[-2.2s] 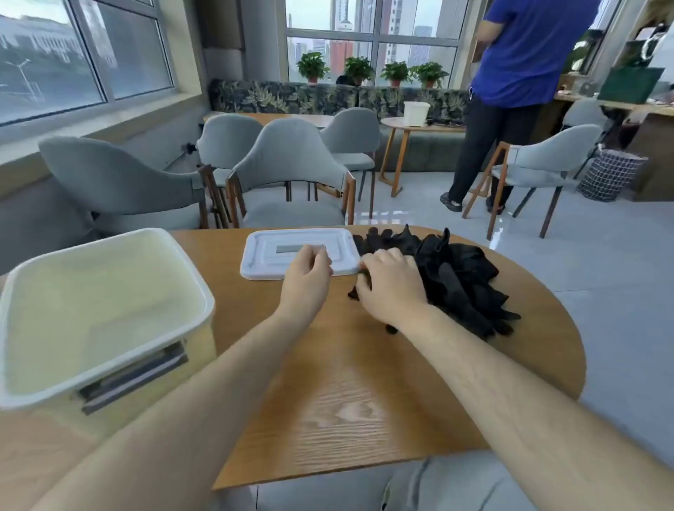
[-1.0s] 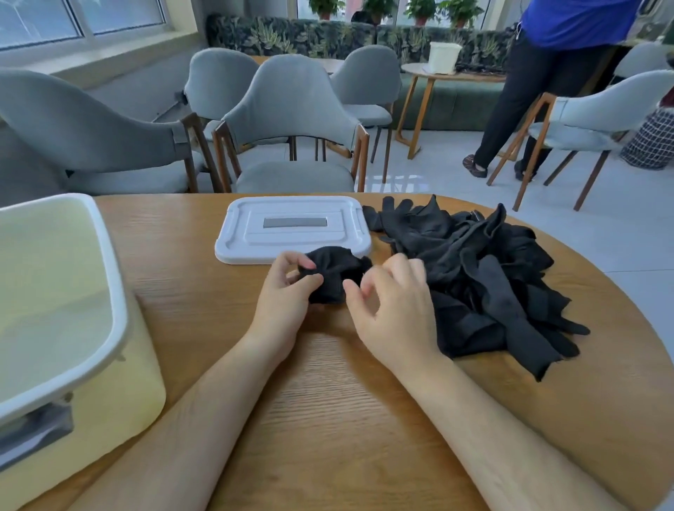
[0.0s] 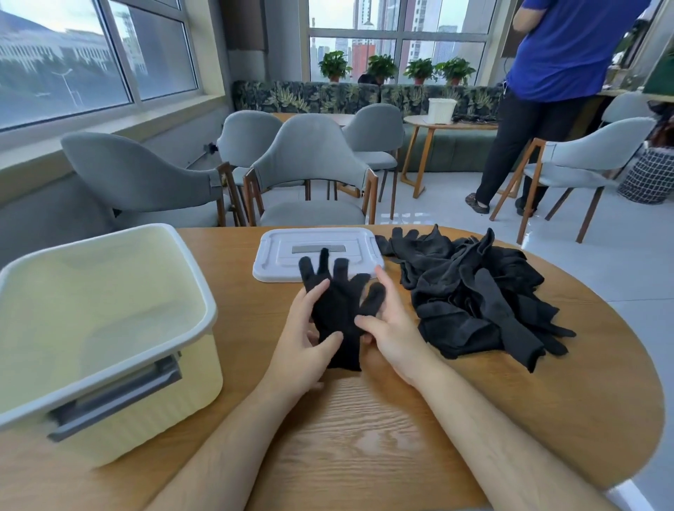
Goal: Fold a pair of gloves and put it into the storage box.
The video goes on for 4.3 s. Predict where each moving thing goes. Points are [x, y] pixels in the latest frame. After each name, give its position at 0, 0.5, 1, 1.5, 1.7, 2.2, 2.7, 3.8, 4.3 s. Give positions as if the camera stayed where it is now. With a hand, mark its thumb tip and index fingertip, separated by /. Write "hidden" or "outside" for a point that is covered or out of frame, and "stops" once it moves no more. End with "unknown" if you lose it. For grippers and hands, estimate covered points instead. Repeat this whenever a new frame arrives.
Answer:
black knit glove: [339, 311] [322, 337] [337, 325] [350, 328] [303, 323] stops
black knit glove: hidden hidden hidden hidden [444, 302] [447, 295] [359, 263] [327, 295] [357, 270]
left hand: [340, 331]/[330, 278] [323, 314]/[324, 306] [326, 344]/[330, 318] [336, 333]/[340, 317] [376, 334]/[375, 327] [360, 320]/[361, 327] [344, 283]/[360, 286] [326, 284]/[323, 270] [321, 349]/[316, 338]
right hand: [359, 322]/[373, 266] [347, 295]/[338, 272] [335, 333]/[339, 311] [402, 304]/[397, 292] [443, 315]/[441, 304] [465, 271]/[461, 270] [390, 254]/[387, 253] [330, 313]/[335, 316] [350, 308]/[346, 301]

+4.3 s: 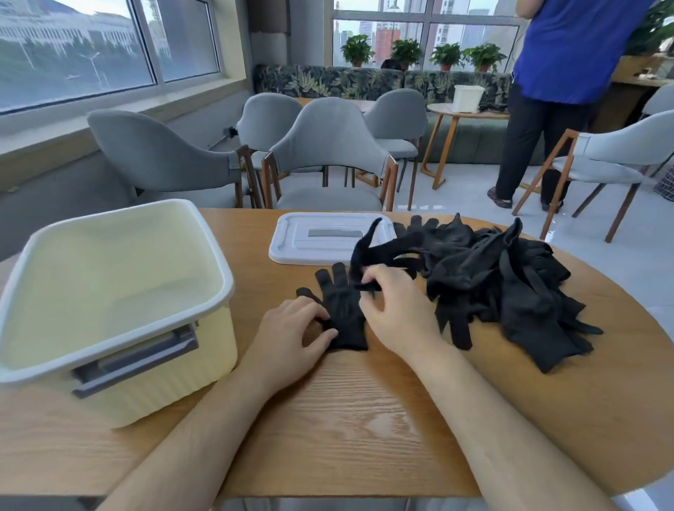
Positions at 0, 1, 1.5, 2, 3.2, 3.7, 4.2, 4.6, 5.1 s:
black knit glove: [375, 253] [343, 296] [335, 294] [334, 295] [338, 298] [343, 298] [350, 295] [345, 295] [346, 302]
left hand: [336, 330]/[330, 320] [340, 349]/[337, 339] [342, 346]/[341, 340] [343, 346]/[340, 341] [342, 322]/[344, 300] [341, 323]/[344, 299] [353, 343]/[358, 317] [352, 348]/[362, 326] [351, 354]/[349, 327]
right hand: [366, 291]/[363, 284] [349, 329]/[343, 334] [310, 298]/[324, 292] [313, 292]/[317, 299] [345, 271]/[345, 277] [356, 265]/[358, 267] [372, 272]/[374, 275] [354, 272]/[350, 264] [367, 271]/[352, 264]

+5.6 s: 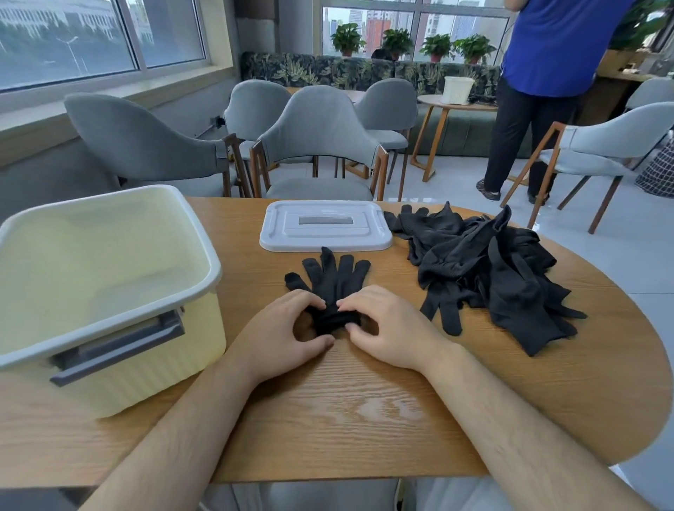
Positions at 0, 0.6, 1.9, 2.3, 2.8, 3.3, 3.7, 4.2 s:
black knit glove: [332, 295] [341, 299] [333, 300] [335, 302] [338, 303] [342, 296] [350, 299] [370, 276]
black knit glove: [334, 290] [336, 291] [334, 297] [334, 299] [336, 300] [338, 296] [339, 301] [346, 280]
left hand: [332, 338]/[328, 308] [329, 316]/[320, 318] [326, 319]/[326, 299] [325, 295]/[321, 285] [324, 319]/[327, 290] [320, 285]/[320, 296] [343, 313]/[340, 289] [341, 298]/[339, 275]
right hand: [348, 324]/[336, 308] [346, 317]/[343, 312] [349, 314]/[343, 298] [349, 293]/[347, 294] [355, 317]/[343, 294] [352, 279]/[353, 273] [355, 280]/[359, 296] [362, 272]/[366, 269]

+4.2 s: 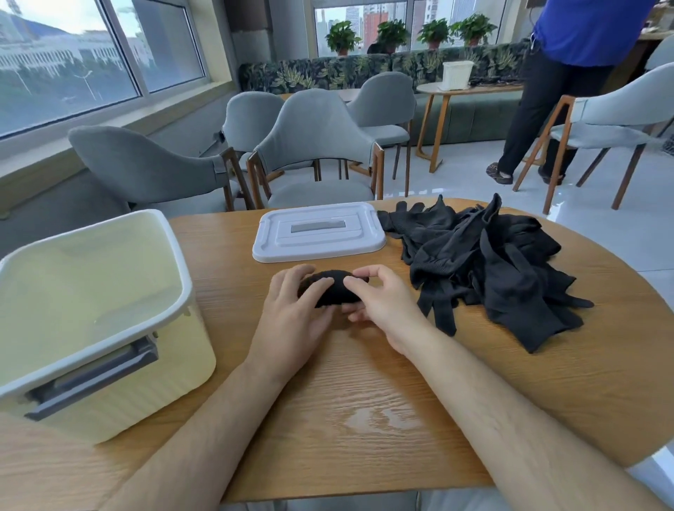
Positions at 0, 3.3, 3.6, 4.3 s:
black knit glove: [332, 288] hidden [125, 310] [128, 314]
black knit glove: [332, 288] hidden [125, 310] [128, 314]

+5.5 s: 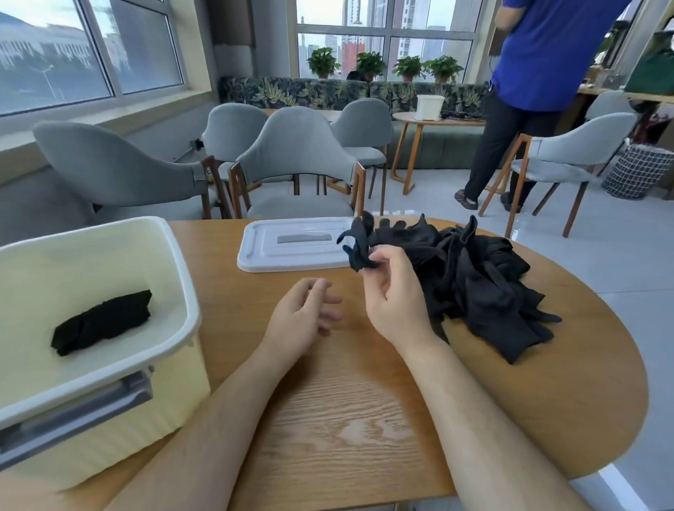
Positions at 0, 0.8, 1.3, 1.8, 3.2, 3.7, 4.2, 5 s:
black knit glove: [363, 244] [325, 294] [329, 309] [313, 307] [316, 319] stops
black knit glove: hidden [426, 306] [426, 306] [426, 306] [347, 298] [338, 290] [345, 282] [319, 294]
left hand: [323, 279]/[333, 283] [320, 295]/[321, 295] [321, 315]/[311, 299] [317, 324]/[314, 308] [331, 311]/[329, 287] [315, 326]/[310, 334] [326, 329]/[315, 331] [316, 331]/[309, 326]
right hand: [366, 268]/[368, 259] [335, 293]/[341, 266] [352, 284]/[344, 276] [325, 309]/[312, 302] [347, 267]/[346, 256] [370, 264]/[366, 256] [356, 285]/[368, 258] [329, 327]/[324, 313]

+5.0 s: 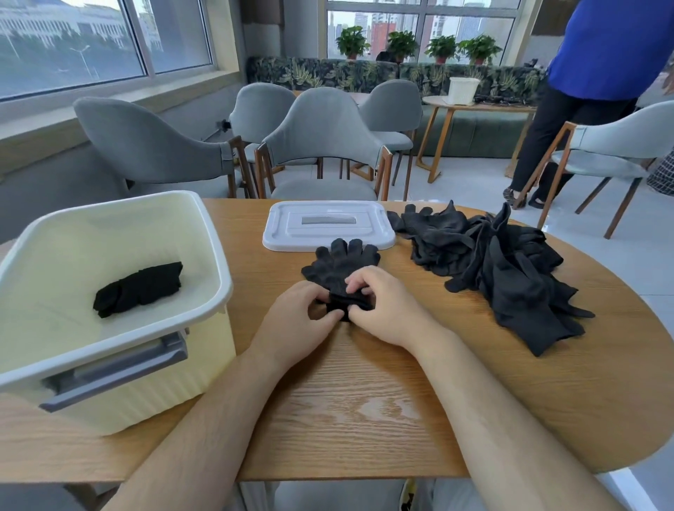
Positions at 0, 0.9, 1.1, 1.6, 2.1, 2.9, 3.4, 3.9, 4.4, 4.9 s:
black knit glove: [343, 274] [343, 289] [342, 292] [347, 288] stops
left hand: [338, 310]/[332, 305] [342, 323]/[338, 323] [341, 323]/[338, 325] [349, 311]/[348, 307] [350, 315]/[351, 308] [348, 317]/[345, 314] stops
right hand: [351, 307]/[347, 293] [329, 272]/[336, 279] [320, 274]/[327, 277] [347, 256]/[348, 262] [332, 255]/[336, 258] [359, 255]/[360, 259] [358, 258]/[374, 251] [365, 268]/[362, 244] [376, 259]/[367, 229] [378, 258]/[381, 240]

